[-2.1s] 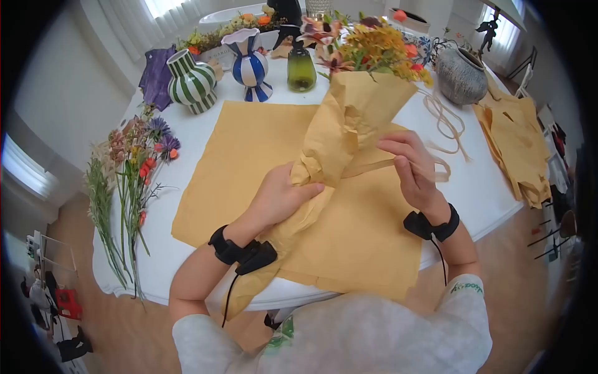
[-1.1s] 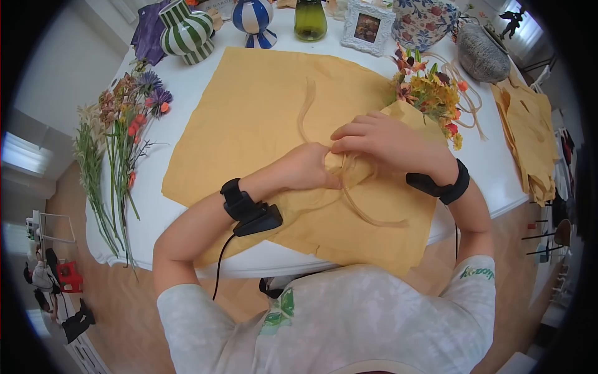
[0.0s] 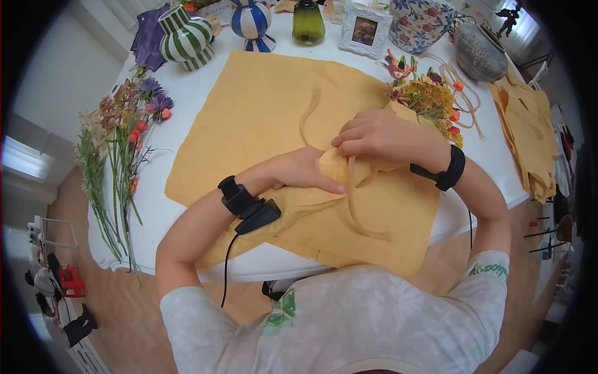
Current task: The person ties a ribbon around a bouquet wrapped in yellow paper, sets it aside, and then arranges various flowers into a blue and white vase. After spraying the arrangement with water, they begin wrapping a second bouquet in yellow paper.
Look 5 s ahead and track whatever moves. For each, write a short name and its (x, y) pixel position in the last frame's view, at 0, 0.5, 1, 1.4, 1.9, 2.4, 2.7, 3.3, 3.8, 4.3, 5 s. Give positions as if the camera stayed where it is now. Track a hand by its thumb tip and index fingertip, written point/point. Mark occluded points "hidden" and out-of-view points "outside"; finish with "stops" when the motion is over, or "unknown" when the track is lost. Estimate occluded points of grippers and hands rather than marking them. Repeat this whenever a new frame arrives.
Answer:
bouquet wrapped in yellow paper: (348, 166) (345, 167) (347, 171) (348, 168) (355, 161) (355, 161) (355, 161) (355, 161) (363, 161) (360, 164) (361, 168)
tan ribbon: (351, 164) (365, 185) (321, 162) (331, 153) (334, 145) (339, 142) (337, 146) (348, 161) (353, 169) (353, 173) (364, 185)
left hand: (344, 191)/(343, 176) (343, 190)/(341, 173) (339, 187)/(332, 169) (334, 175)/(332, 164) (323, 128)/(334, 125) (340, 122)/(346, 138) (332, 116)/(341, 132) (341, 132)/(345, 144) (356, 159)/(360, 159) (353, 162)/(350, 165) (362, 187)/(368, 174)
right hand: (356, 153)/(353, 148) (379, 171)/(377, 164) (318, 120)/(308, 134) (340, 110)/(325, 125) (353, 101)/(336, 112) (343, 132)/(327, 129) (370, 152)/(372, 147) (367, 184)/(363, 193) (362, 186)/(353, 175) (364, 185)/(352, 171) (367, 189)/(363, 186)

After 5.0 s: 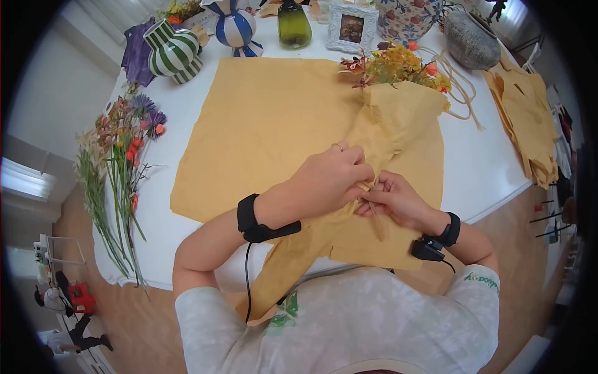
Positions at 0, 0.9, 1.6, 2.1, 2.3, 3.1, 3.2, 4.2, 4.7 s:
tan ribbon: (363, 189) (362, 181) (362, 184) (364, 183) (365, 181) (359, 173) (360, 173) stops
left hand: (360, 192)/(365, 178) (370, 166)/(369, 167) (369, 163)/(371, 170) (363, 176)/(360, 175) (365, 173)/(366, 168) (327, 161)/(317, 168) (328, 160)/(318, 167) (340, 160)/(348, 153) (336, 176)/(328, 170)
right hand: (366, 192)/(362, 189) (375, 160)/(359, 146) (404, 202)/(406, 200) (376, 164)/(367, 165) (373, 172)/(367, 171) (410, 180)/(416, 187) (411, 183)/(418, 189) (391, 168)/(377, 156) (398, 195)/(405, 190)

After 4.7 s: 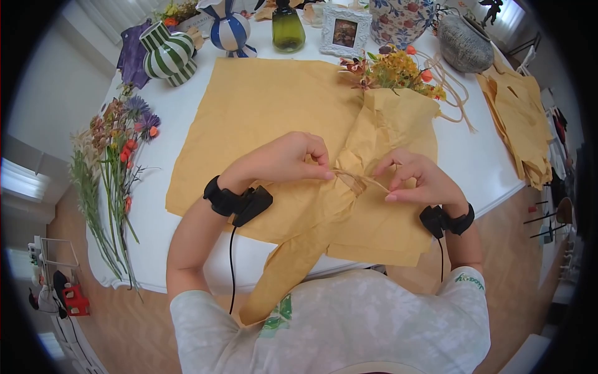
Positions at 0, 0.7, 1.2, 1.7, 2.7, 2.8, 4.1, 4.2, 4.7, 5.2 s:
left hand: (325, 179)/(318, 173) (351, 160)/(355, 158) (352, 169)/(363, 159) (347, 157)/(347, 156) (348, 151)/(346, 154) (348, 150)/(346, 153) (355, 151)/(352, 148) (354, 152)/(350, 147) (348, 157)/(353, 145) (349, 168)/(343, 165)
right hand: (388, 197)/(395, 192) (365, 169)/(360, 163) (366, 167)/(353, 154) (374, 170)/(369, 165) (382, 195)/(388, 193) (381, 189)/(386, 190) (359, 176)/(357, 168) (359, 175)/(356, 165) (358, 171)/(352, 171) (354, 169)/(354, 173)

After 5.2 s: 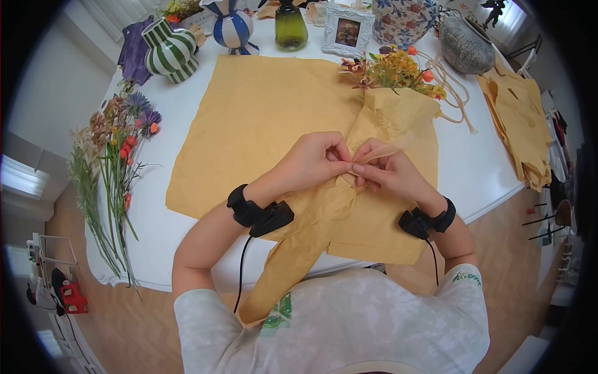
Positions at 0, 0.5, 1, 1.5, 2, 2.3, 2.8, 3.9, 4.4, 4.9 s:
left hand: (351, 166)/(345, 163) (352, 167)/(345, 163) (352, 165)/(343, 160) (351, 166)/(354, 162) (356, 179)/(354, 172) (358, 182)/(350, 168) (355, 174)/(352, 163) (348, 172)/(351, 163) (331, 167)/(337, 165) (340, 176)/(343, 163)
right hand: (356, 167)/(356, 171) (359, 158)/(358, 162) (358, 166)/(353, 160) (367, 177)/(356, 174) (366, 178)/(358, 175) (364, 177)/(356, 173) (360, 171)/(361, 158) (367, 172)/(366, 168) (371, 171)/(376, 171) (374, 179)/(372, 170)

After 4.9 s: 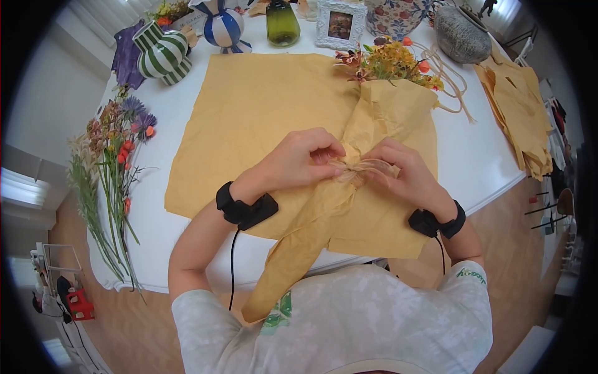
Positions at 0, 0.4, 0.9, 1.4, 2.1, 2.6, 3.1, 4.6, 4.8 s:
bouquet wrapped in yellow paper: (348, 169) (348, 169) (348, 169) (348, 169) (348, 169) (348, 169) (348, 169) (477, 98) (476, 87)
tan ribbon: (355, 167) (359, 170) (357, 170) (355, 170) (355, 167) (355, 166) (359, 167) (449, 139) (454, 105)
left hand: (337, 171)/(340, 158) (347, 172)/(354, 168) (342, 172)/(350, 174) (340, 169)/(347, 171) (328, 159)/(325, 156) (327, 164)/(325, 159) (347, 174)/(339, 167) (395, 245)/(400, 171) (397, 209)/(399, 163)
right hand: (372, 173)/(370, 164) (374, 167)/(370, 161) (371, 172)/(365, 164) (373, 167)/(373, 159) (380, 176)/(384, 172) (384, 173)/(384, 162) (376, 157)/(376, 154) (491, 80)/(445, 45) (501, 68)/(450, 33)

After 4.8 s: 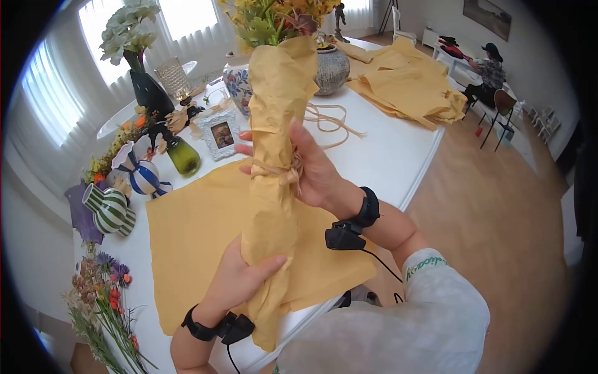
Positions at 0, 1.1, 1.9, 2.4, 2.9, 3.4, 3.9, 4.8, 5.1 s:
bouquet wrapped in yellow paper: (275, 154) (397, 115) (382, 117) (379, 127) (385, 127) (357, 145) stops
tan ribbon: (278, 172) (398, 119) (382, 123) (380, 133) hidden hidden hidden hidden hidden
purple flower stem: (120, 272) (120, 272) (120, 272) (120, 272) (120, 272) (120, 272) (120, 272) (113, 265) (104, 262)
left hand: (286, 261)/(279, 230) (262, 286)/(251, 251) (263, 296)/(237, 260) (265, 295)/(238, 262) (265, 292)/(239, 259) (210, 304)/(184, 279) (133, 335)/(130, 332) (116, 353)/(117, 355) (111, 353)/(114, 353)
right hand: (288, 119)/(254, 121) (396, 83)/(392, 82) (379, 95)/(377, 98) (373, 108)/(392, 96) (379, 134)/(377, 111) (313, 258)/(276, 232) (320, 255)/(273, 233) (314, 258)/(271, 240) (314, 258)/(270, 241)

